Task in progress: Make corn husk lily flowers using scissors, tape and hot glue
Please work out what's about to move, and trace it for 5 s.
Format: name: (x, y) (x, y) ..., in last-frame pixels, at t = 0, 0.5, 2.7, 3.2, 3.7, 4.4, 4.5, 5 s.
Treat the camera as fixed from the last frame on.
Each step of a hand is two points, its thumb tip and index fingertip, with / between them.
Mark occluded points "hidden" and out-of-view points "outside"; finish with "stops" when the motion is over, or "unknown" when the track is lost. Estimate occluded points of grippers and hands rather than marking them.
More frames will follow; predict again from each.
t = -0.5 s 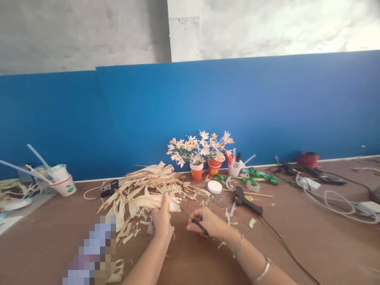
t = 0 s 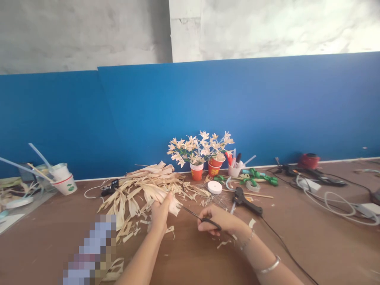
black-handled scissors: (201, 219) (201, 221) (200, 219) (199, 220) (195, 221) stops
right hand: (199, 229)/(200, 229) (199, 231)/(200, 231) (195, 229)/(196, 227) (195, 231)/(195, 227) (185, 231)/(189, 227) (184, 228)/(190, 226) (184, 227)/(189, 225) (181, 226)/(190, 226)

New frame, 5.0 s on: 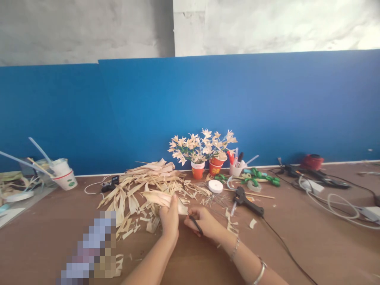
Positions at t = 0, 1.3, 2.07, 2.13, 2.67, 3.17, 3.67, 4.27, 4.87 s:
black-handled scissors: (194, 221) (202, 207) (194, 220) (194, 220) (195, 218) (197, 219) (198, 221) (200, 223) (202, 217)
left hand: (176, 195)/(178, 206) (168, 190)/(169, 205) (170, 191)/(173, 202) (170, 192)/(173, 202) (170, 190)/(172, 203) (174, 190)/(175, 201) (176, 192)/(178, 198) (177, 193)/(179, 201) (178, 193)/(178, 204)
right hand: (181, 224)/(190, 224) (197, 210)/(196, 202) (184, 225)/(188, 226) (184, 225)/(188, 226) (186, 224)/(190, 224) (188, 228)/(193, 226) (190, 232)/(195, 230) (192, 233)/(198, 233) (198, 226)/(200, 227)

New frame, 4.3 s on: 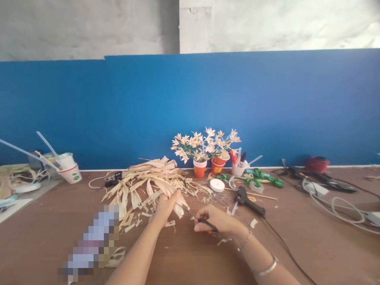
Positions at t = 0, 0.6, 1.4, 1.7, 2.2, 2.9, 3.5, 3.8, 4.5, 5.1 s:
black-handled scissors: (201, 220) (203, 215) (203, 216) (203, 217) (204, 216) (204, 212) (202, 215) (207, 211) (206, 215) (206, 216)
right hand: (193, 230)/(198, 230) (199, 223)/(201, 225) (198, 226)/(200, 226) (198, 225)/(200, 226) (197, 225)/(199, 224) (193, 219)/(198, 219) (194, 221)/(198, 221) (203, 222)/(204, 222) (202, 226)/(204, 225) (201, 226)/(203, 226)

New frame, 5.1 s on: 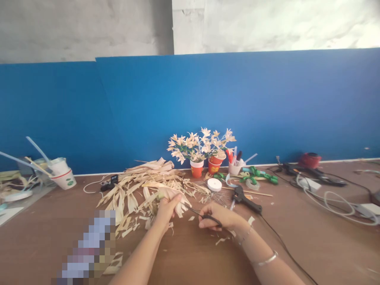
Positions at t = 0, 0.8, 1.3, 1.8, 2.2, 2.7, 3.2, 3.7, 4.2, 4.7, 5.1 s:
black-handled scissors: (204, 216) (203, 201) (203, 198) (201, 209) (198, 213) (198, 213) (199, 211) (200, 214) (202, 217) (203, 218) (203, 220)
pale dried corn husk: (169, 193) (169, 195) (169, 194) (160, 192) (161, 193) (162, 193) (162, 192) (164, 189) (166, 188) stops
left hand: (182, 194)/(180, 204) (187, 196)/(188, 201) (189, 197)/(189, 205) (171, 189)/(174, 205) (173, 190)/(176, 205) (175, 190)/(177, 206) (175, 190)/(177, 201) (177, 190)/(177, 201) (180, 195)/(179, 206) (179, 196)/(176, 209) (178, 194)/(175, 208)
right hand: (199, 226)/(201, 226) (192, 205)/(197, 199) (193, 202)/(198, 196) (194, 213)/(196, 215) (189, 221)/(193, 220) (189, 218)/(193, 219) (190, 218)/(196, 219) (192, 221)/(197, 221) (196, 227)/(201, 227) (198, 229)/(202, 227) (198, 232)/(202, 230)

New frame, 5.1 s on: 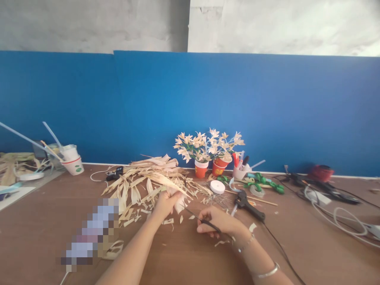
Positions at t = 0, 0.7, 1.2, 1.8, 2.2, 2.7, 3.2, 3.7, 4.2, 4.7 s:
left hand: (180, 192)/(176, 205) (181, 193)/(177, 205) (180, 192)/(176, 204) (178, 187)/(178, 196) (179, 188)/(179, 195) (179, 188)/(180, 195) (180, 188)/(181, 191) (178, 188)/(178, 197) (182, 192)/(178, 202) (183, 193)/(180, 201)
right hand: (197, 231)/(201, 230) (197, 232)/(200, 230) (196, 231)/(200, 229) (193, 224)/(198, 223) (193, 224)/(198, 223) (192, 223)/(197, 223) (192, 222)/(197, 221) (196, 225)/(199, 223) (200, 226)/(203, 226) (201, 227)/(204, 227)

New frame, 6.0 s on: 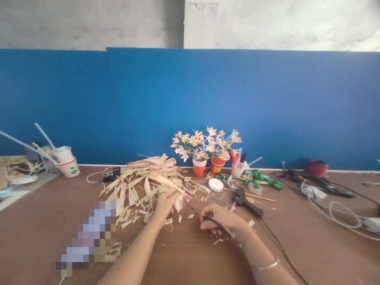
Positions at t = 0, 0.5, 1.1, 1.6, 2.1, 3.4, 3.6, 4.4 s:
black-handled scissors: (205, 218) (199, 204) (199, 203) (199, 212) (198, 211) (199, 211) (199, 210) (201, 214)
pale dried corn husk: (169, 184) (168, 188) (164, 188) (162, 187) (164, 187) (164, 186) (164, 186) (168, 185)
left hand: (180, 192)/(178, 201) (185, 194)/(185, 204) (183, 193)/(183, 194) (178, 189)/(178, 191) (182, 191)/(183, 195) (181, 189)/(181, 193) (181, 189)/(181, 192) (182, 191)/(181, 199)
right hand: (201, 227)/(202, 225) (188, 204)/(193, 200) (196, 207)/(195, 201) (191, 220)/(193, 216) (189, 215)/(194, 216) (189, 216)/(195, 218) (190, 216)/(196, 218) (194, 223)/(199, 225)

